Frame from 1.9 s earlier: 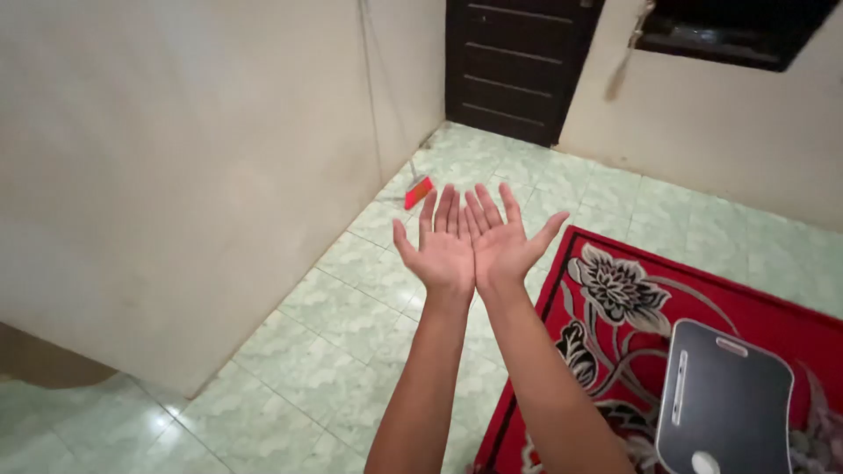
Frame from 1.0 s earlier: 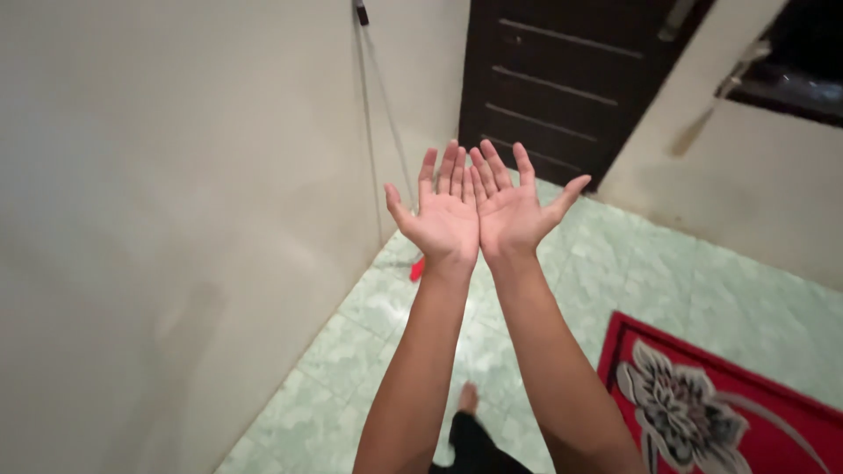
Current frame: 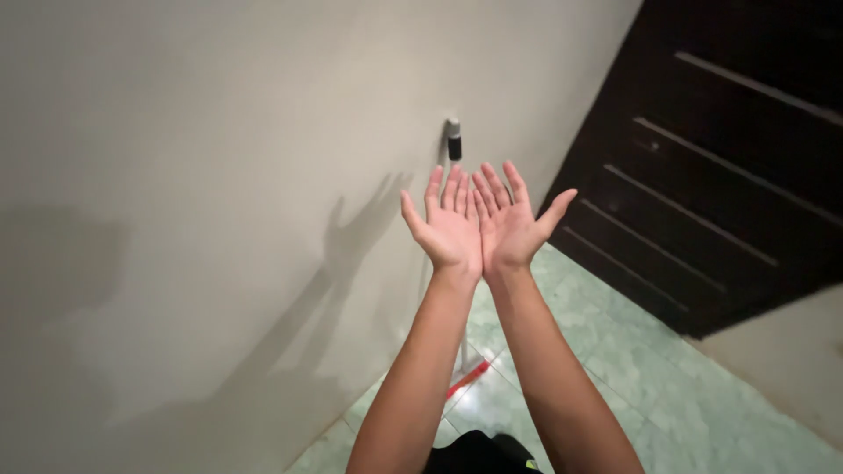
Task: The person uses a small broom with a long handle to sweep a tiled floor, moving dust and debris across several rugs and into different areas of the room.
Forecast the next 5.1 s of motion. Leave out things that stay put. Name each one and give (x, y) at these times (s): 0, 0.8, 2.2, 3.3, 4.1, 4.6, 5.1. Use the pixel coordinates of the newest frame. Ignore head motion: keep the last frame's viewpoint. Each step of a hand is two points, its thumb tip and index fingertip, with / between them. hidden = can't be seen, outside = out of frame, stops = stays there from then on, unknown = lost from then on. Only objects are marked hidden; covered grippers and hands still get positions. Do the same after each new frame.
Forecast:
long-handled broom with red bristles: (465, 340) (328, 390) outside hidden hidden hidden hidden
left hand: (401, 195)/(441, 165) (278, 354)/(273, 352) unknown
right hand: (573, 194)/(503, 162) (136, 421)/(216, 412) unknown

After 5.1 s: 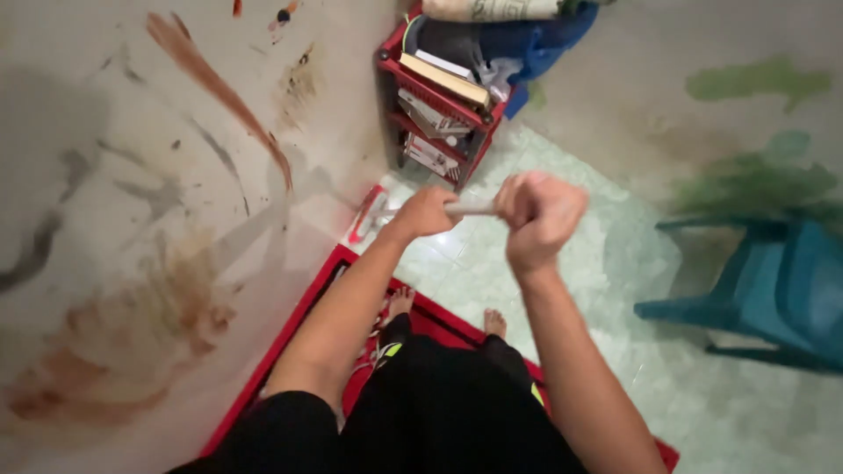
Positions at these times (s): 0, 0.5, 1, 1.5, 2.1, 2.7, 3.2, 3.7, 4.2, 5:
long-handled broom with red bristles: (441, 209) (429, 212) (501, 255) (511, 270) (481, 238) (491, 276) (594, 282) (656, 291) (613, 257) (550, 220)
left hand: (457, 216)/(457, 206) (435, 223)/(450, 217) (506, 270)/(510, 266) (513, 286)/(531, 283) (476, 257)/(491, 250) (500, 305)/(504, 292) (599, 321)/(611, 309) (636, 305)/(651, 304) (625, 292)/(630, 291) (547, 225)/(548, 221)
right hand: (539, 176)/(528, 223) (473, 177)/(462, 214) (656, 286)/(642, 323) (610, 315)/(607, 348) (557, 270)/(550, 304) (645, 339)/(625, 368) (833, 416)/(775, 437) outside (652, 308)/(655, 293) (549, 221)/(552, 218)

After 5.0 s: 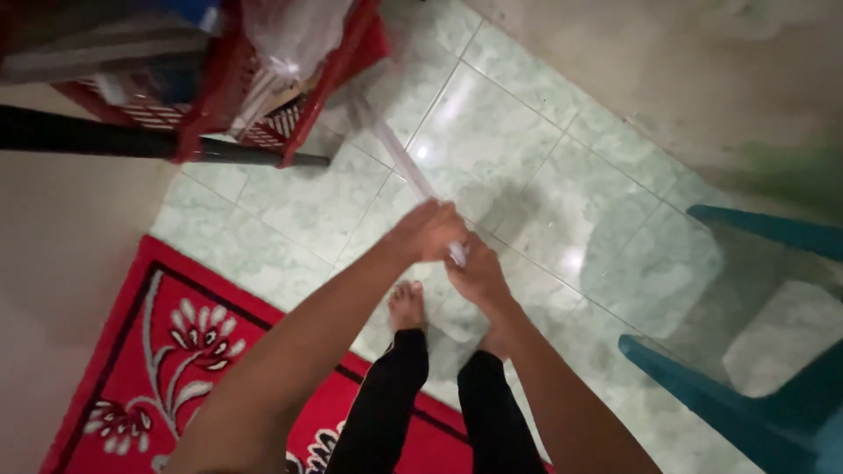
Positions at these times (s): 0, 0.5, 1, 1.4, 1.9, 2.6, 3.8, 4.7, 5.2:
long-handled broom with red bristles: (454, 248) (419, 217) (396, 190) (448, 247) (494, 296) (420, 171) (501, 257) (422, 150) (444, 191)
left hand: (450, 256)/(453, 246) (393, 194)/(395, 190) (375, 167)/(367, 144) (422, 226)/(412, 197) (500, 347)/(491, 299) (404, 164)/(400, 129) (508, 310)/(509, 294) (419, 157)/(405, 103) (436, 179)/(441, 152)
right hand: (447, 254)/(460, 243) (426, 225)/(433, 232) (397, 197)/(405, 203) (445, 247)/(451, 250) (521, 373)/(524, 368) (425, 172)/(427, 163) (525, 319)/(527, 313) (424, 145)/(427, 137) (450, 190)/(449, 192)

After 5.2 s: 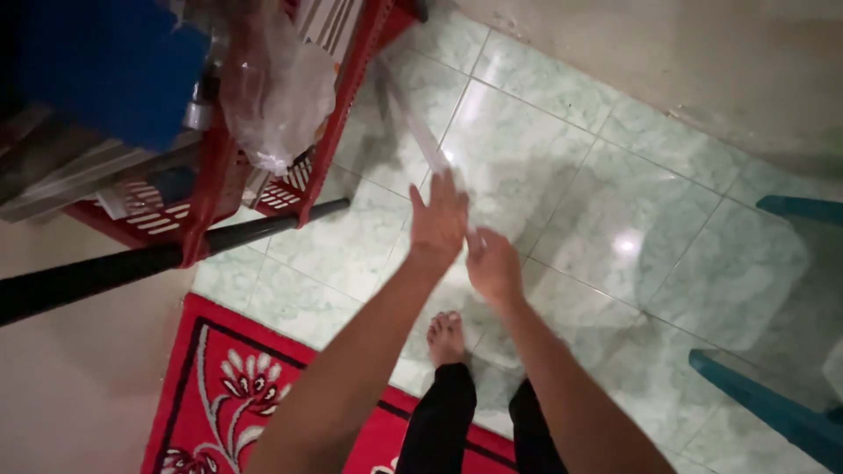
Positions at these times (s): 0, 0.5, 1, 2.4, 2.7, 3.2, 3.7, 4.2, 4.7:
long-handled broom with red bristles: (466, 230) (433, 211) (413, 225) (444, 220) (432, 239) (530, 293) (585, 431) outside hidden
left hand: (457, 217)/(458, 188) (430, 207)/(425, 172) (411, 227)/(396, 195) (429, 206)/(425, 189) (423, 230)/(411, 209) (543, 321)/(544, 297) outside outside/(611, 444) outside
right hand: (471, 231)/(471, 231) (432, 209)/(430, 205) (415, 230)/(413, 232) (441, 227)/(442, 231) (429, 250)/(430, 250) (571, 354)/(569, 359) outside unknown

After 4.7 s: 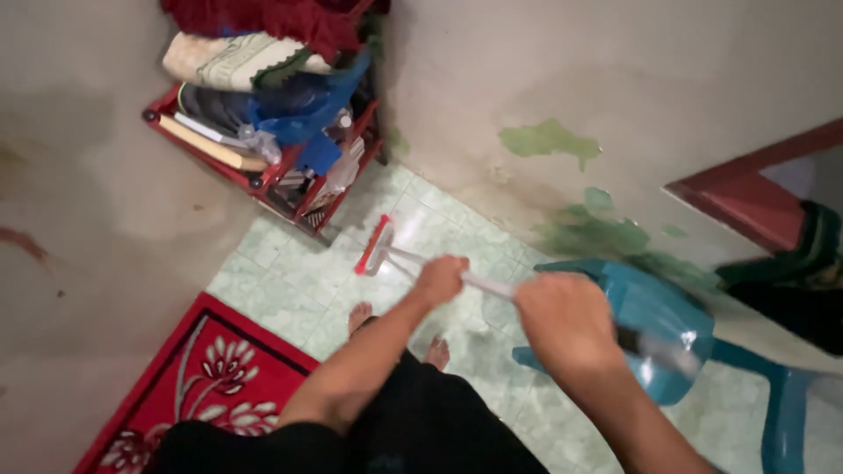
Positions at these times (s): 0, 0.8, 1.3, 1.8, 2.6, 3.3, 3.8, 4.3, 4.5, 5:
long-handled broom with red bristles: (464, 276) (408, 141) (426, 231) (371, 260) (246, 368) (181, 368) (144, 369) (207, 461) (236, 459) (310, 464)
left hand: (458, 274)/(464, 271) (424, 183)/(425, 156) (434, 270)/(446, 262) (382, 286)/(391, 283) (282, 382)/(282, 379) (241, 389)/(247, 391) (224, 390)/(229, 383) (257, 464)/(262, 456) (279, 458)/(294, 449) (335, 458)/(348, 453)
right hand: (533, 307)/(536, 313) (495, 68)/(456, 96) (467, 250)/(427, 262) (395, 346)/(372, 354) outside outside outside outside outside outside

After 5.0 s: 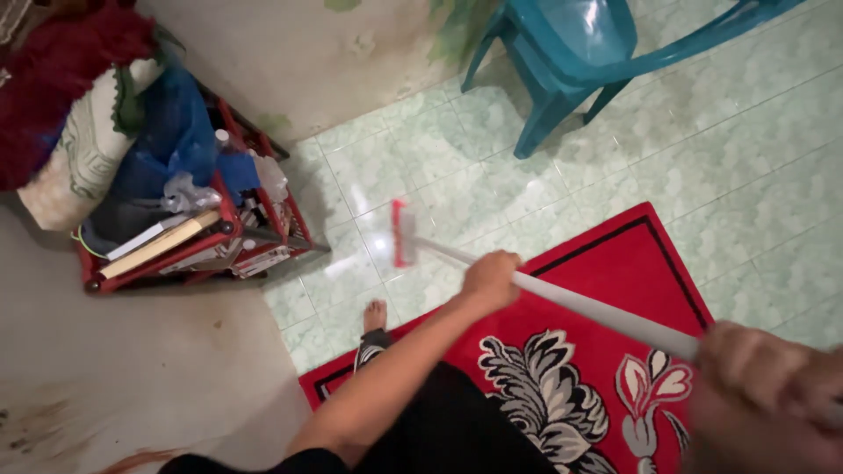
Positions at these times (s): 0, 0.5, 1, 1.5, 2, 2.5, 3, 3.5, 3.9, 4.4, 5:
long-handled broom with red bristles: (507, 275) (489, 209) (345, 91) (463, 96) (423, 134) (506, 132) (430, 71) (522, 138) (455, 133) (539, 153) (539, 154)
left hand: (514, 286)/(516, 275) (500, 238)/(512, 223) (366, 147)/(377, 129) (483, 169)/(485, 168) (437, 194)/(451, 180) (505, 183)/(512, 184) (430, 141)/(445, 120) (519, 197)/(519, 192) (454, 191)/(466, 190) (530, 224)/(539, 219) (527, 218)/(536, 211)
right hand: (810, 385)/(781, 402) (672, 241)/(650, 270) (420, 10)/(418, 57) outside/(543, 28) (529, 85)/(498, 119) (631, 129)/(599, 169) (500, 13)/(484, 47) (607, 166)/(581, 188) (568, 142)/(545, 186) (625, 102)/(594, 155) (573, 146)/(540, 193)

